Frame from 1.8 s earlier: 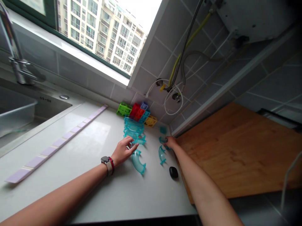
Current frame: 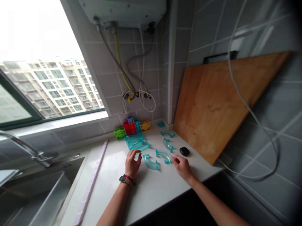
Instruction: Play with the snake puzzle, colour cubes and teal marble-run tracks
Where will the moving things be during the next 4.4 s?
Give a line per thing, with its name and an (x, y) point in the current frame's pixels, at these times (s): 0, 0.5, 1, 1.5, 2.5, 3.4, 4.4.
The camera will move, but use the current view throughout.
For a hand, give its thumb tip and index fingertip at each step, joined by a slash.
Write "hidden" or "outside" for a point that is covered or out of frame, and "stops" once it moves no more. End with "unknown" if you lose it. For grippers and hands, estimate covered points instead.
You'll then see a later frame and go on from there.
long straight teal track: (139, 148) (140, 145) (133, 155) (153, 206) (120, 182) (117, 184) (117, 184)
long straight teal track: (138, 145) (139, 142) (135, 149) (157, 206) (182, 164) (181, 164) (179, 164)
short straight teal track: hidden hidden hidden hidden hidden (140, 142) (146, 171)
left hand: (140, 154)/(141, 153) (142, 148)/(141, 145) (136, 151)/(133, 151) (158, 208)/(150, 200) (125, 168)/(121, 166) (137, 145)/(136, 141) (145, 178)/(142, 173)
right hand: (171, 157)/(173, 165) (171, 157)/(173, 164) (173, 157)/(174, 164) (164, 208)/(156, 200) (187, 158)/(185, 160) (185, 158)/(187, 166) (177, 174)/(175, 177)

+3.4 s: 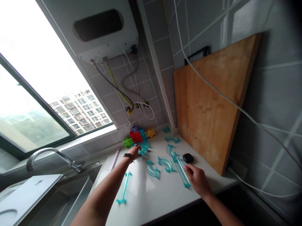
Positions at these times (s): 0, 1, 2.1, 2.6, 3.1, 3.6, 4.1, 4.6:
short straight teal track: (143, 149) (142, 177) (140, 164) (145, 164) stops
curved teal track: hidden (143, 188) (152, 154) (149, 157) (146, 160) (155, 137) hidden hidden
curved teal track: hidden (138, 181) (140, 155) (139, 161) (131, 160) (137, 156) (140, 154) (159, 148)
curved teal track: hidden (133, 185) (134, 160) (131, 165) (121, 162) (128, 160) (132, 161) (128, 158)
left hand: (142, 152)/(142, 149) (138, 187)/(140, 181) (133, 158)/(138, 161) (125, 159)/(130, 162) (119, 162)/(124, 162) (125, 160)/(131, 161) (127, 160)/(135, 160) (129, 159)/(135, 161)
right hand: (184, 167)/(188, 176) (170, 185)/(171, 188) (146, 157)/(145, 159) unknown

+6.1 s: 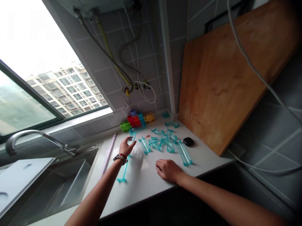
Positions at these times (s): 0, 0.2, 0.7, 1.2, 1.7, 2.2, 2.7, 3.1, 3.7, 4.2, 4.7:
lilac snake puzzle: (110, 153) (110, 153) (109, 162) (103, 168) (183, 223) (214, 215) (193, 192) (201, 203) (204, 184) (206, 182) (200, 188)
curved teal track: (132, 136) (129, 144) (131, 148) stops
left hand: (136, 141)/(133, 139) (131, 144)/(129, 142) (112, 149)/(110, 147) (106, 158)/(105, 160) outside (180, 172)/(183, 180) (190, 185)/(194, 193) (186, 182)/(196, 189) (181, 174)/(182, 179) (180, 181)/(175, 185) (184, 187)/(178, 203)
right hand: (158, 169)/(157, 170) (158, 169)/(158, 170) (158, 169)/(157, 169) (158, 170)/(158, 171) (169, 168)/(163, 170) (170, 163)/(177, 167) (179, 175)/(194, 185) (179, 167)/(192, 184) (174, 156)/(183, 174) (172, 154)/(181, 169) (175, 173)/(184, 180)

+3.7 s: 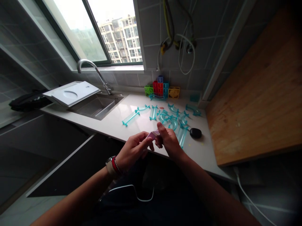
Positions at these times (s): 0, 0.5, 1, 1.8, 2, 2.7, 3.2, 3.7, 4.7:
lilac snake puzzle: (147, 141) (148, 139) (150, 147) (154, 150) (157, 150) (141, 149) (149, 148) (148, 153) (125, 154)
left hand: (154, 139)/(154, 144) (152, 144)/(149, 145) (153, 151)/(143, 155) (156, 152)/(149, 161) (158, 154)/(153, 163) (149, 162)/(146, 151) (148, 154)/(142, 154) (149, 155)/(146, 166) (144, 154)/(139, 152)
right hand: (159, 123)/(158, 142) (159, 122)/(160, 139) (152, 136)/(158, 147) (150, 144)/(159, 151) (153, 155)/(162, 155) (150, 148)/(151, 144) (153, 150)/(156, 148) (152, 155)/(151, 154) (152, 147)/(150, 147)

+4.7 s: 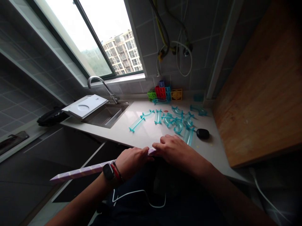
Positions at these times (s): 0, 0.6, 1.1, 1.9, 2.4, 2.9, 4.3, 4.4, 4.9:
lilac snake puzzle: (130, 158) (148, 151) (144, 153) (144, 165) (112, 167) (119, 174) (122, 161) (122, 163) (130, 162)
left hand: (151, 158)/(146, 156) (152, 159)/(146, 163) (147, 160)/(144, 157) (145, 171)/(143, 169) (125, 175)/(129, 169) (130, 179)/(133, 172) (114, 167)/(125, 165) (118, 168)/(127, 164) (132, 167)/(131, 167)
right hand: (157, 151)/(156, 151) (156, 152)/(150, 150) (157, 153)/(153, 152) (152, 171)/(152, 164) (139, 177)/(139, 173) (130, 183)/(132, 172) (121, 183)/(132, 175) (122, 179)/(132, 171) (139, 170)/(140, 163)

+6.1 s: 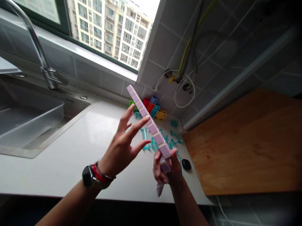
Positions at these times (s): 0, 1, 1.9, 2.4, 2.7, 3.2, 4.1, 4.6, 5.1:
lilac snake puzzle: (155, 132) (160, 177) (158, 163) (151, 157) (145, 158) (150, 174) (151, 182) (155, 183) (156, 174)
left hand: (148, 141)/(151, 119) (166, 200)/(162, 174) (159, 166)/(159, 167) (153, 155)/(150, 155) (145, 148)/(143, 149) (159, 162)/(158, 154) (157, 164)/(159, 155) (154, 160)/(163, 154) (158, 164)/(164, 159)
right hand: (175, 149)/(155, 162) (171, 186)/(172, 200) (164, 177)/(176, 182) (150, 182)/(158, 157) (141, 193)/(147, 160) unknown

